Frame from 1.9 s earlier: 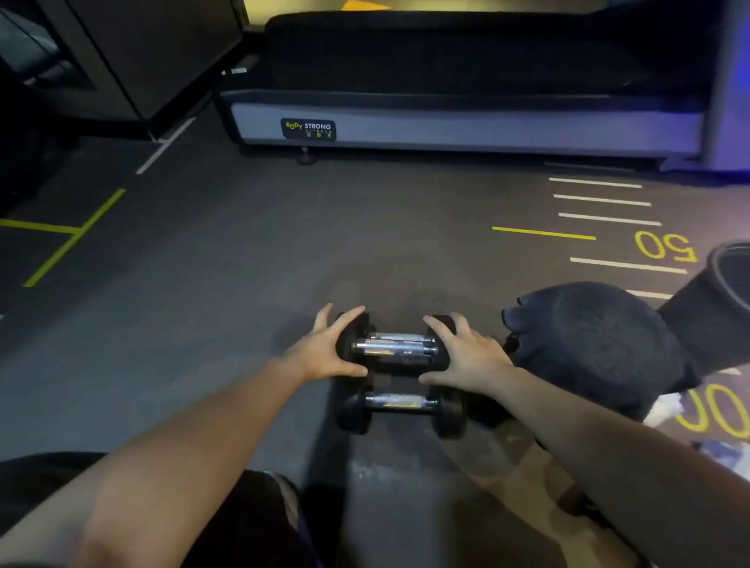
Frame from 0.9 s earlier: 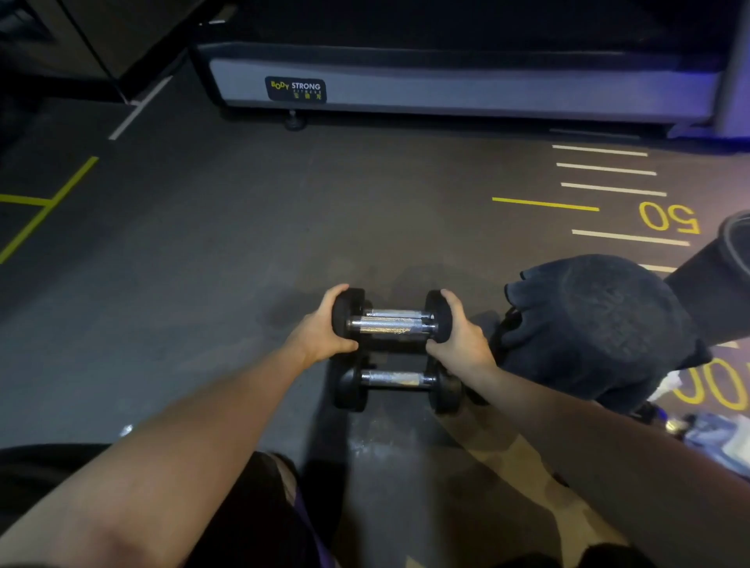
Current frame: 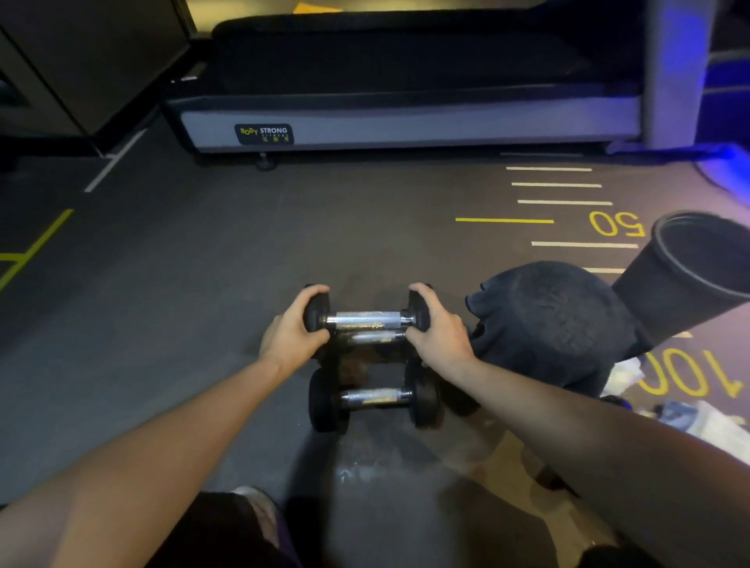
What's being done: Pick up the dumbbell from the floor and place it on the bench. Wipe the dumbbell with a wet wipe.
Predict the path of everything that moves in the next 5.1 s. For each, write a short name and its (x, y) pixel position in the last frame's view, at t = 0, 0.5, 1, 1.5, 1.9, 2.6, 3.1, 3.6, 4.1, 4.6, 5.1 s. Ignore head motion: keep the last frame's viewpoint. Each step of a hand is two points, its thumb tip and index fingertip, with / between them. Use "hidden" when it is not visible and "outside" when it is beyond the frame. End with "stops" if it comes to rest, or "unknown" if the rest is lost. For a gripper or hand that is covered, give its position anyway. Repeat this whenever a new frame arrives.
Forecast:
black dumbbell with chrome handle: (367, 320) (465, 262) (585, 242) (608, 272) (610, 275) (606, 281) (602, 282) (592, 279) (576, 277) (589, 279) (595, 279)
left hand: (324, 336)/(327, 291) (409, 269)/(423, 214) (514, 248)/(540, 186) (548, 271)/(572, 217) (547, 275)/(566, 222) (551, 228)/(562, 226) (555, 229)/(567, 225) (546, 226)/(568, 227) (539, 225)/(550, 220) (545, 226)/(570, 223) (554, 226)/(572, 224)
right hand: (412, 330)/(408, 288) (516, 289)/(530, 231) (647, 273)/(680, 212) (666, 304)/(694, 250) (666, 308)/(715, 254) (656, 336)/(710, 258) (702, 364)/(748, 309) (697, 435)/(721, 412) (711, 444)/(720, 432) (723, 439)/(723, 434) (744, 426)/(737, 423)

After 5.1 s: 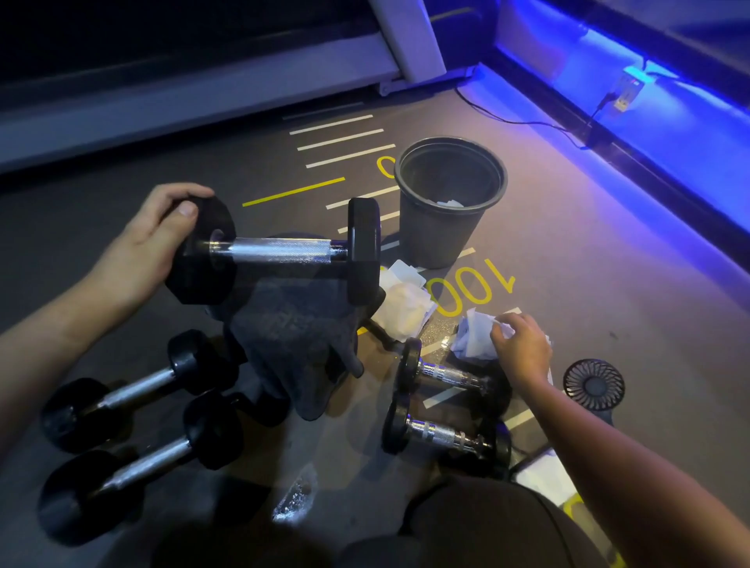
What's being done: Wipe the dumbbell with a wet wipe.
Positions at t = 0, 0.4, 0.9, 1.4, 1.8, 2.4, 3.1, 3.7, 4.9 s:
black dumbbell with chrome handle: (278, 251) (278, 250) (276, 251) (243, 249) (232, 246) (261, 251) (257, 264) (273, 263) (275, 255)
white wet wipe: (482, 334) (463, 318) (424, 259) (204, 216) (268, 241) (267, 262) (261, 259) (259, 264) (246, 256)
right hand: (499, 325)/(496, 323) (487, 284)/(480, 279) (445, 171)/(425, 166) (219, 38)/(177, 26) (282, 154)/(260, 151) (270, 240)/(283, 247) (242, 269)/(253, 237) (225, 271)/(230, 220) (237, 264)/(246, 240)

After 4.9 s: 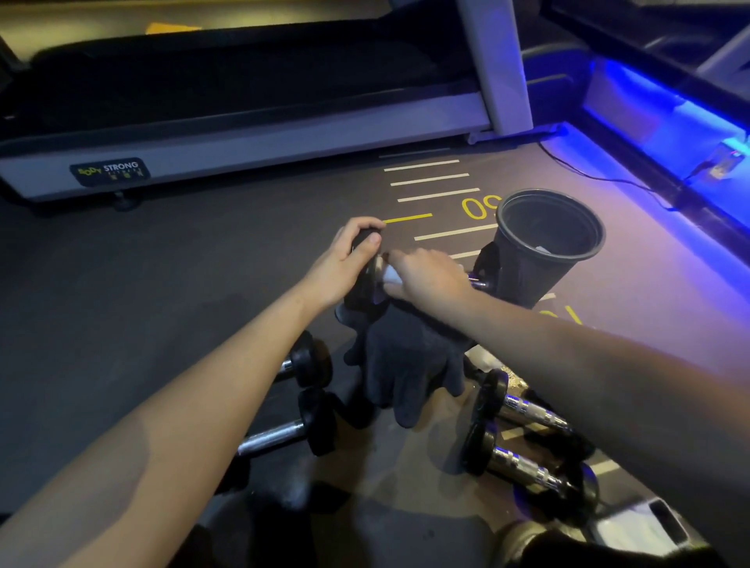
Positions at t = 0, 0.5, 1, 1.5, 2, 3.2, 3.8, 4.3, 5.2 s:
white wet wipe: (394, 276) (407, 289) (404, 286) (405, 288) (392, 279) (403, 274) (421, 279) (420, 281) (404, 285)
right hand: (387, 281)/(395, 263) (389, 285)/(403, 276) (387, 285)/(398, 279) (389, 285)/(397, 276) (386, 283)/(393, 277) (382, 289)/(396, 270) (393, 261)/(407, 273) (385, 269)/(385, 252) (392, 280)/(402, 264)

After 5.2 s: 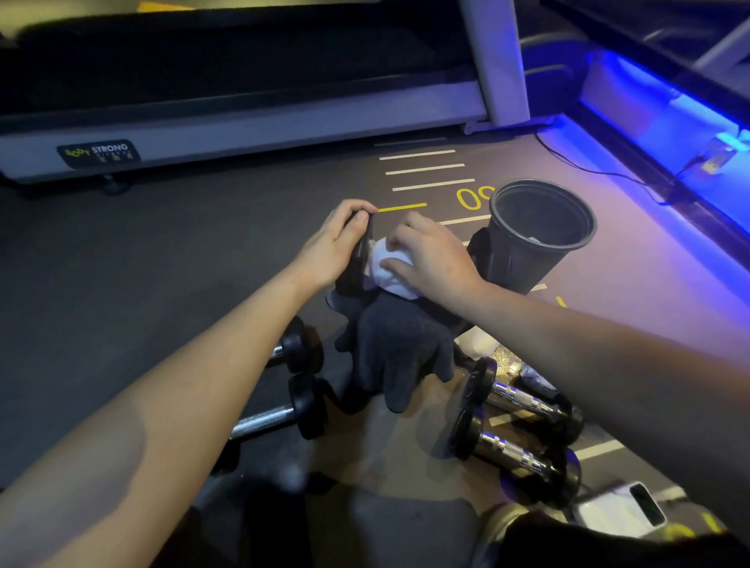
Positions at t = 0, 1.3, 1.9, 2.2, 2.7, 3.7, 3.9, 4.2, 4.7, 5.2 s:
white wet wipe: (395, 269) (418, 278) (426, 279) (435, 281) (428, 276) (428, 276) (435, 277) (437, 278) (440, 257) (479, 233)
right hand: (383, 265)/(393, 249) (413, 281)/(406, 246) (434, 289)/(416, 249) (453, 292)/(433, 254) (465, 282)/(450, 253) (447, 284)/(452, 258) (452, 291)/(438, 265) (454, 289)/(436, 267) (461, 239)/(451, 228) (501, 230)/(473, 210)

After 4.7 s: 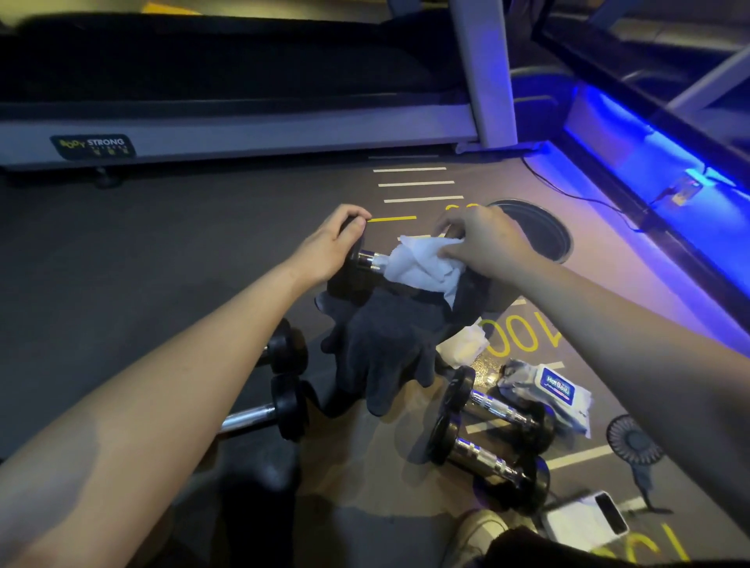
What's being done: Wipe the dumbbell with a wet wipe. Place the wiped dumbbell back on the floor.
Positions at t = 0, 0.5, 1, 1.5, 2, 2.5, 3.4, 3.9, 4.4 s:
black dumbbell with chrome handle: (405, 269) (403, 270) (403, 271) (399, 271) (399, 274) (364, 273) (237, 283) (242, 312) (259, 312)
white wet wipe: (424, 265) (462, 245) (467, 254) (470, 262) (463, 262) (413, 252) (242, 244) (242, 270) (262, 290)
left hand: (359, 219)/(368, 219) (359, 216)/(367, 217) (361, 220)/(368, 218) (366, 284)/(367, 221) (355, 285)/(369, 224) (304, 284)/(320, 234) (154, 287)/(162, 245) (168, 309)/(178, 276) (183, 349)/(184, 319)
right hand: (444, 249)/(436, 238) (482, 243)/(457, 222) (452, 277)/(455, 252) (442, 300)/(449, 244) (452, 293)/(455, 246) (408, 279)/(402, 237) (243, 265)/(229, 235) (242, 288)/(230, 262) (269, 310)/(263, 292)

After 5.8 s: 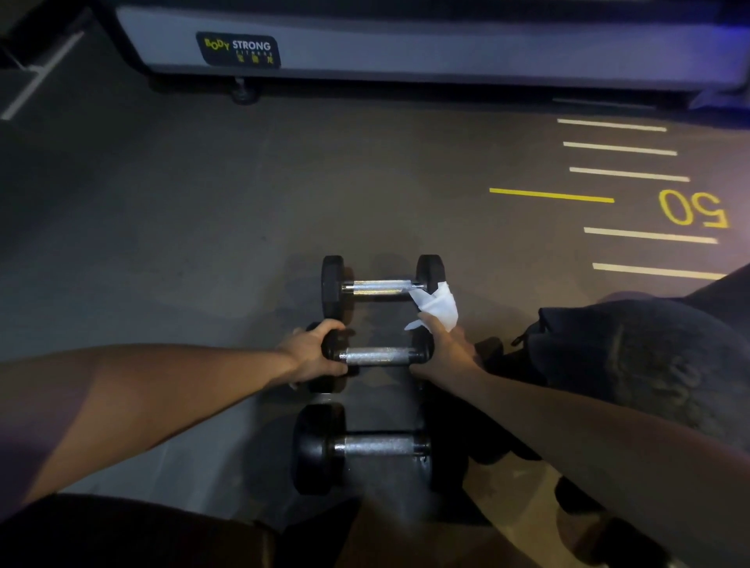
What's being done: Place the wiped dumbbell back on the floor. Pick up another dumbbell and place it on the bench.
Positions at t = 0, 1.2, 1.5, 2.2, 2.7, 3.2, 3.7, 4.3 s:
black dumbbell with chrome handle: (377, 356) (381, 344) (417, 325) (729, 361) outside outside outside outside
white wet wipe: (435, 307) (454, 289) (525, 264) outside outside outside outside outside
left hand: (346, 371)/(343, 327) (338, 356)/(340, 309) (365, 339)/(369, 281) (652, 349)/(676, 266) (726, 367)/outside (710, 425)/outside (674, 389)/(693, 251) outside
right hand: (408, 365)/(414, 322) (431, 349)/(427, 304) (481, 339)/(490, 274) outside outside outside outside outside

